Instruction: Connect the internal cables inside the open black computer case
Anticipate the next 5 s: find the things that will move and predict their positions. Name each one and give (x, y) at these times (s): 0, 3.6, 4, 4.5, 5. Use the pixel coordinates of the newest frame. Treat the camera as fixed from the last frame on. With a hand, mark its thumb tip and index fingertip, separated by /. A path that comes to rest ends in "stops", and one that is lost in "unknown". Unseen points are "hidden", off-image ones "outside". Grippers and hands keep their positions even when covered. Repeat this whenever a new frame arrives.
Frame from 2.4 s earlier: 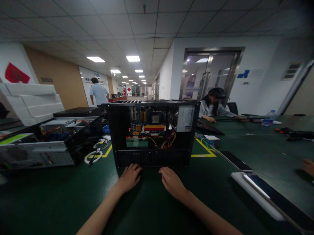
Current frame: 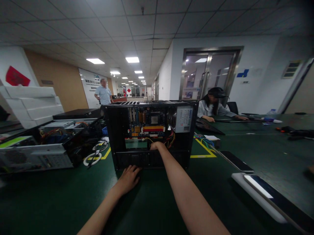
right hand: (151, 153)/(152, 153) (156, 137)/(156, 136) (155, 143)/(151, 142) (152, 192)/(148, 191) (153, 184)/(148, 184)

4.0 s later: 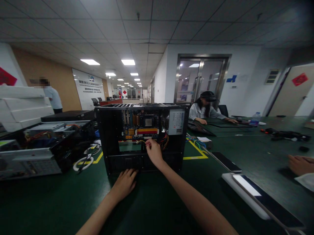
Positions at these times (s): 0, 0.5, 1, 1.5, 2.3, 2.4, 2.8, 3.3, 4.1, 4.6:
bundle of multicolored power cables: (162, 143) (162, 143) (162, 143) (162, 143) (161, 145) (161, 145) (161, 145) (148, 146) stops
right hand: (149, 145)/(145, 145) (145, 196)/(142, 195) (146, 188)/(141, 188) (147, 141)/(143, 141) (144, 155)/(143, 154) (145, 157)/(145, 157) (146, 156)/(146, 156) (148, 142)/(150, 141) (150, 142)/(150, 141) (150, 141)/(150, 140)

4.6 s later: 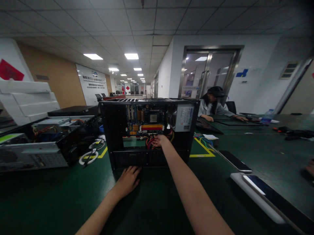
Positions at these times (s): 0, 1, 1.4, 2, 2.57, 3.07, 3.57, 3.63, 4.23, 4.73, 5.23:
bundle of multicolored power cables: (152, 142) (151, 142) (151, 142) (159, 144) (164, 142) stops
right hand: (154, 137)/(154, 136) (154, 136)/(154, 136) (154, 137)/(154, 137) (156, 146)/(157, 146) (161, 164)/(156, 161) (159, 183)/(155, 182) (158, 182)/(155, 181) (158, 179)/(155, 179) (150, 144)/(148, 145) (149, 152)/(150, 153) (150, 153)/(150, 153)

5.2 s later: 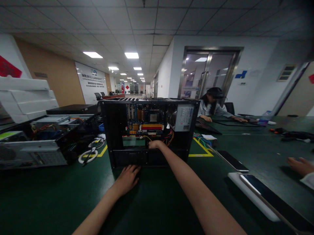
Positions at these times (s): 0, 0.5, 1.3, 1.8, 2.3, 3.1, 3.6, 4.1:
bundle of multicolored power cables: (166, 140) (151, 142) stops
right hand: (149, 152)/(149, 152) (150, 138)/(152, 137) (154, 137)/(154, 137) (154, 137)/(153, 136) unknown

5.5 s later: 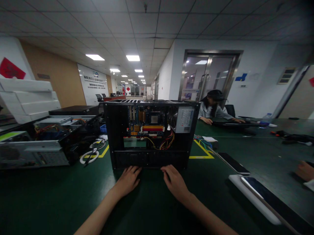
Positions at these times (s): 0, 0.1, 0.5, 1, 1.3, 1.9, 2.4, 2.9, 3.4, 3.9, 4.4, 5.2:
bundle of multicolored power cables: (164, 144) (164, 144) (164, 144) (164, 144) (169, 140) (167, 142) (167, 141) (153, 144) (152, 143) (152, 142) (160, 144) (159, 144)
right hand: (166, 174)/(160, 170) (165, 182)/(158, 180) (164, 175)/(157, 173) (152, 144)/(150, 145) (149, 150)/(150, 151) (150, 153)/(149, 153) (150, 152)/(150, 152) (155, 139)/(155, 139) (156, 138)/(155, 138) (156, 138)/(155, 138) (157, 142)/(157, 142) (156, 145)/(153, 144)

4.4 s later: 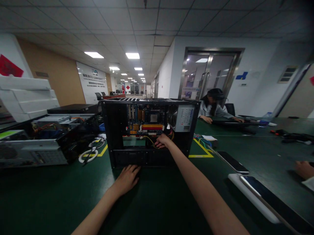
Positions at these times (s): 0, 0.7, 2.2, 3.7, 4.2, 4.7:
bundle of multicolored power cables: (159, 143) (158, 143) hidden (151, 141) stops

